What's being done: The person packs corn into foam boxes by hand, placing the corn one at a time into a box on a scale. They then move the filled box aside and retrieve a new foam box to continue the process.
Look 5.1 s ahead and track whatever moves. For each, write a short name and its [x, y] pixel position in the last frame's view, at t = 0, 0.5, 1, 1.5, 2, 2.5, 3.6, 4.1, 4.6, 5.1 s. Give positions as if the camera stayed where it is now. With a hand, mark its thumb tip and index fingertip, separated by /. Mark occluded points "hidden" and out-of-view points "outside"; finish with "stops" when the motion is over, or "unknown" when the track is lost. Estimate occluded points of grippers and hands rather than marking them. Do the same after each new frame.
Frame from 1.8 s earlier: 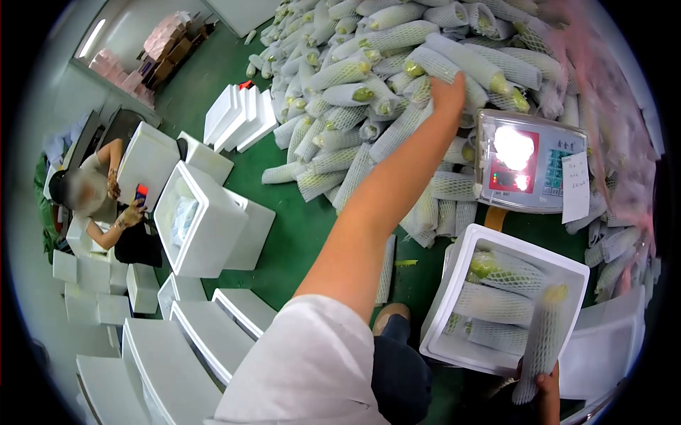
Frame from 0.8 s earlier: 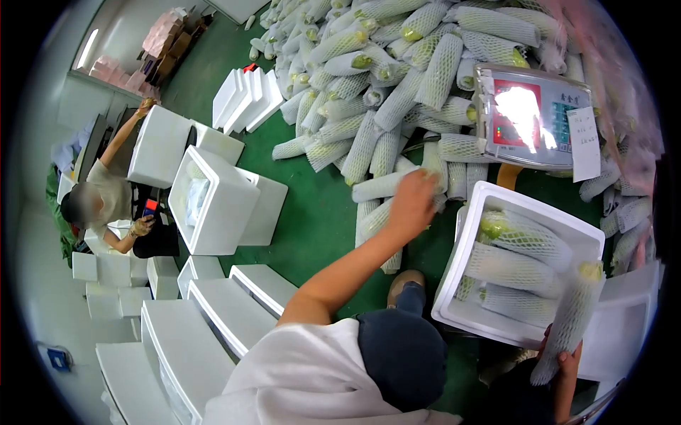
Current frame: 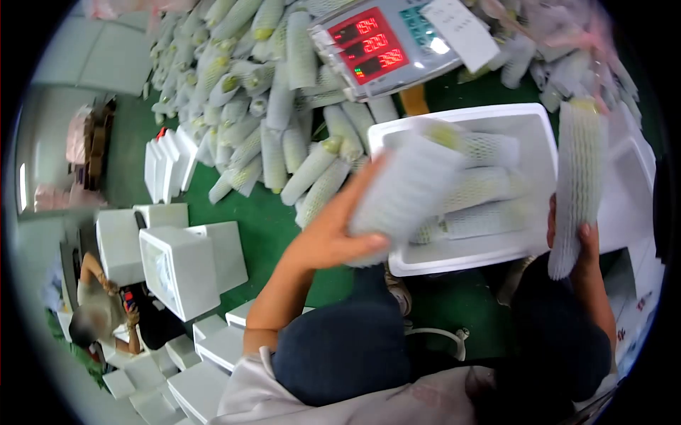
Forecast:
white foam box: [466, 189] [466, 189] [466, 189] [466, 189] [466, 189] [469, 182] [482, 203] [443, 207] [124, 306] [139, 293]
white ice pack: hidden hidden hidden hidden hidden hidden [567, 154] [510, 186] [510, 186] hidden
corn in foam net: [578, 186] [525, 205] [463, 223] [463, 223] [463, 223] [463, 223] [463, 223] [463, 223] [463, 223] hidden
corn in foam net: [406, 191] [513, 193] [295, 225] [340, 193] [343, 139] hidden [342, 135] stops
left hand: [388, 243]/[380, 158] [526, 231]/[530, 181] [278, 219]/[296, 207] [356, 212]/[327, 197] [362, 197]/[362, 172] [380, 215]/[374, 199] [401, 201]/[367, 171] [373, 222]/[367, 210] [97, 283]/[93, 266] [146, 273]/[120, 271]
right hand: [584, 226]/[558, 194] [528, 270]/[529, 192] unknown

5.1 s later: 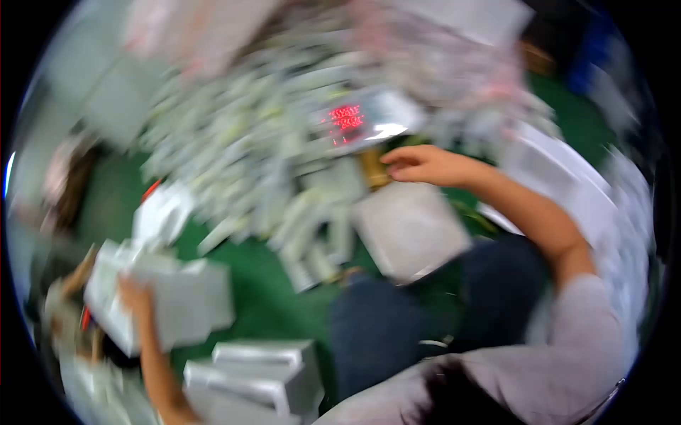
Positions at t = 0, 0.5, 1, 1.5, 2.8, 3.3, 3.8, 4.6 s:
white foam box: [543, 181] [530, 187] [488, 175] [417, 218] stops
corn in foam net: [296, 219] [296, 219] [296, 219] [296, 219] [298, 191] [393, 206] [409, 199] [390, 202]
corn in foam net: hidden [354, 230] [346, 224] [332, 199] [406, 231] stops
corn in foam net: [306, 233] [306, 233] [306, 233] [306, 233] [399, 209] [398, 220] stops
corn in foam net: [322, 256] [322, 256] [322, 256] [322, 256] [322, 256] [319, 249] [332, 198] [443, 202]
left hand: [148, 283]/[123, 272] [274, 250]/[270, 224] [352, 246]/[334, 233] [350, 226]/[321, 208] [312, 205]/[295, 199] [334, 265]/[312, 261] [325, 221]/[333, 212] [430, 232]/[434, 227]
right hand: [398, 177]/[386, 163] [536, 227]/[545, 236] [524, 180]/[521, 169] [384, 203]/[364, 164] [400, 210]/[389, 188] [411, 203]/[393, 190] [393, 208]/[377, 205] [444, 214]/[448, 180]

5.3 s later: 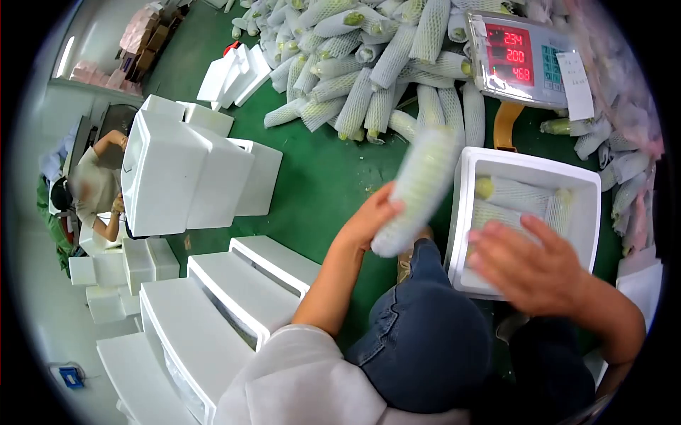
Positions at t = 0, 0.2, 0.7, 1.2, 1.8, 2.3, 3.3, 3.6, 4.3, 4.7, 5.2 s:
white foam box: [525, 223] [525, 223] [525, 223] [525, 223] [525, 223] [525, 223] [525, 223] [525, 223] [533, 231] [546, 251] [541, 255]
corn in foam net: [416, 191] [487, 238] [538, 200] [548, 204] stops
corn in foam net: [430, 109] [430, 109] [434, 114] [567, 235] [552, 232] stops
corn in foam net: [452, 115] [452, 115] [452, 115] [452, 115] [423, 135] [543, 260] [544, 270] stops
corn in foam net: [473, 114] [473, 114] [473, 114] [473, 114] [473, 114] [473, 114] [499, 219] [489, 204] [487, 212] stops
left hand: [403, 200]/[413, 185] [452, 144]/[470, 157] [431, 94]/[441, 102] [441, 95]/[436, 88] [397, 137]/[432, 136] [471, 116]/[466, 120] [530, 213]/[532, 157] [523, 289]/[556, 255] [556, 280]/[581, 259] [483, 309]/[482, 324] [491, 327]/[498, 325]
right hand: [501, 271]/[475, 254] [525, 258]/[505, 215] [559, 219]/[555, 190] [570, 236]/[579, 195] [566, 224]/[570, 194] [558, 274]/[554, 246] [524, 229]/[542, 191] [574, 260]/[584, 231] unknown

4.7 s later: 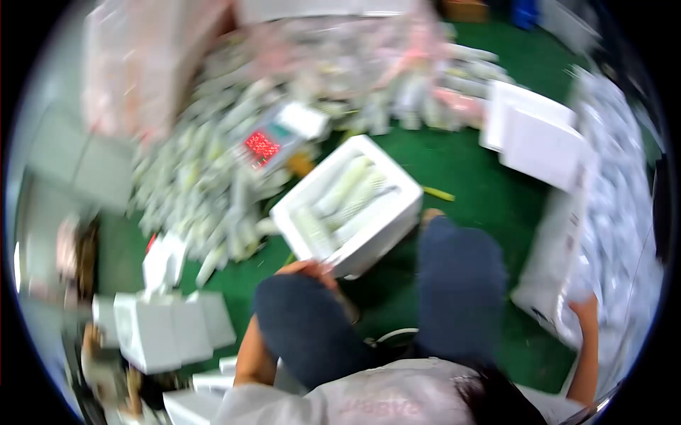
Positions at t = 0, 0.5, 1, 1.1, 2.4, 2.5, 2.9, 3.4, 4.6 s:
white foam box: [347, 207] [333, 211] [355, 202] [353, 204] [242, 328] stops
white foam box: [543, 149] [543, 149] hidden hidden [523, 133] [516, 132] [444, 137] [360, 188] [349, 186]
digital platform scale: [271, 140] [271, 140] [271, 140] [271, 140] [271, 140] [271, 140] [274, 136] [314, 110] [314, 110]
white ice pack: [583, 285] [418, 176] [227, 318] stops
corn in foam net: [274, 226] [274, 226] [274, 226] [274, 226] [274, 226] [274, 226] [274, 226] [277, 227] [320, 195]
left hand: [307, 261]/[328, 271] [312, 263]/[322, 260] [311, 238]/[304, 235] [309, 243]/[304, 239] [291, 281]/[280, 261] [306, 257]/[298, 250] [316, 214]/[312, 220] [273, 228]/[273, 216] [254, 169]/[239, 179]
right hand: [571, 305]/[581, 291] [434, 185]/[440, 150] [378, 167]/[372, 153] [379, 167]/[373, 156] [519, 112]/[528, 106] [525, 106]/[534, 101] [483, 90]/[471, 73] [424, 191]/[403, 183] [336, 201]/[321, 183]

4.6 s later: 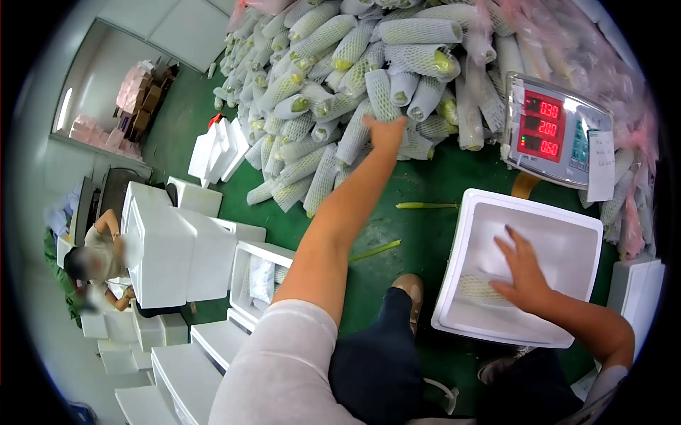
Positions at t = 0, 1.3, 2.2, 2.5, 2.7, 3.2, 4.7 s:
corn in foam net: [382, 98] [491, 259] [498, 260] [506, 264] [506, 262] [496, 257] [496, 257]
corn in foam net: [356, 133] [401, 191] [506, 230] stops
corn in foam net: hidden hidden [462, 224] [564, 291] [547, 271] [544, 266] hidden
corn in foam net: hidden hidden [395, 149] [395, 149] [395, 149] [384, 147] [526, 245]
left hand: [398, 122]/[366, 119] [402, 201]/[402, 184] [440, 266]/[453, 242] [480, 295]/[490, 277] [477, 290]/[483, 282] [391, 152]/[387, 134] [476, 262]/[492, 223]
right hand: [495, 287]/[495, 247] [493, 272]/[496, 226] [497, 283]/[502, 215] [562, 316]/[561, 287] [550, 305]/[550, 281] [543, 295]/[547, 259] [509, 302]/[526, 231]

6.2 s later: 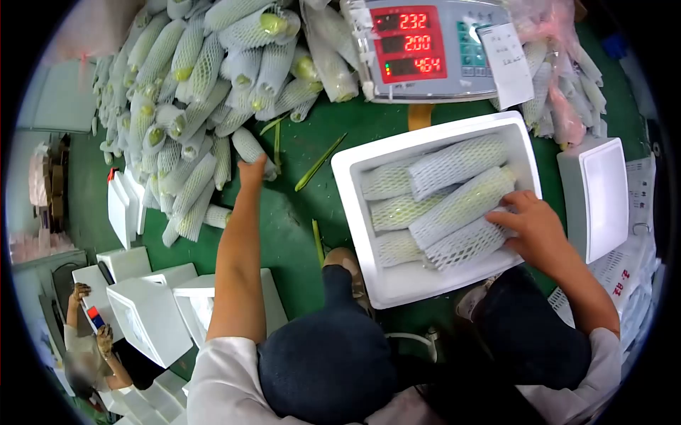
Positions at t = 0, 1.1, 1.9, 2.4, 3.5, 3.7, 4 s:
white foam box: [438, 209] [438, 209] [438, 209] [455, 215] [447, 218] [440, 215] [432, 191]
white ice pack: hidden hidden hidden hidden [612, 353] [506, 300] [415, 216]
corn in foam net: [253, 152] [402, 250] [390, 223] [390, 223] [390, 223] [390, 223] hidden
left hand: [263, 154]/[241, 157] [359, 331]/[369, 320] [514, 303]/[534, 285] [423, 305]/[417, 294] [360, 288]/[343, 269] [371, 243]/[321, 214] [360, 236]/[353, 221]
right hand: [512, 242]/[495, 217] [434, 275]/[415, 246] [601, 371]/[608, 354] [592, 379]/[595, 372] [613, 334]/[620, 319] [556, 273]/[541, 242] [512, 211]/[502, 197]

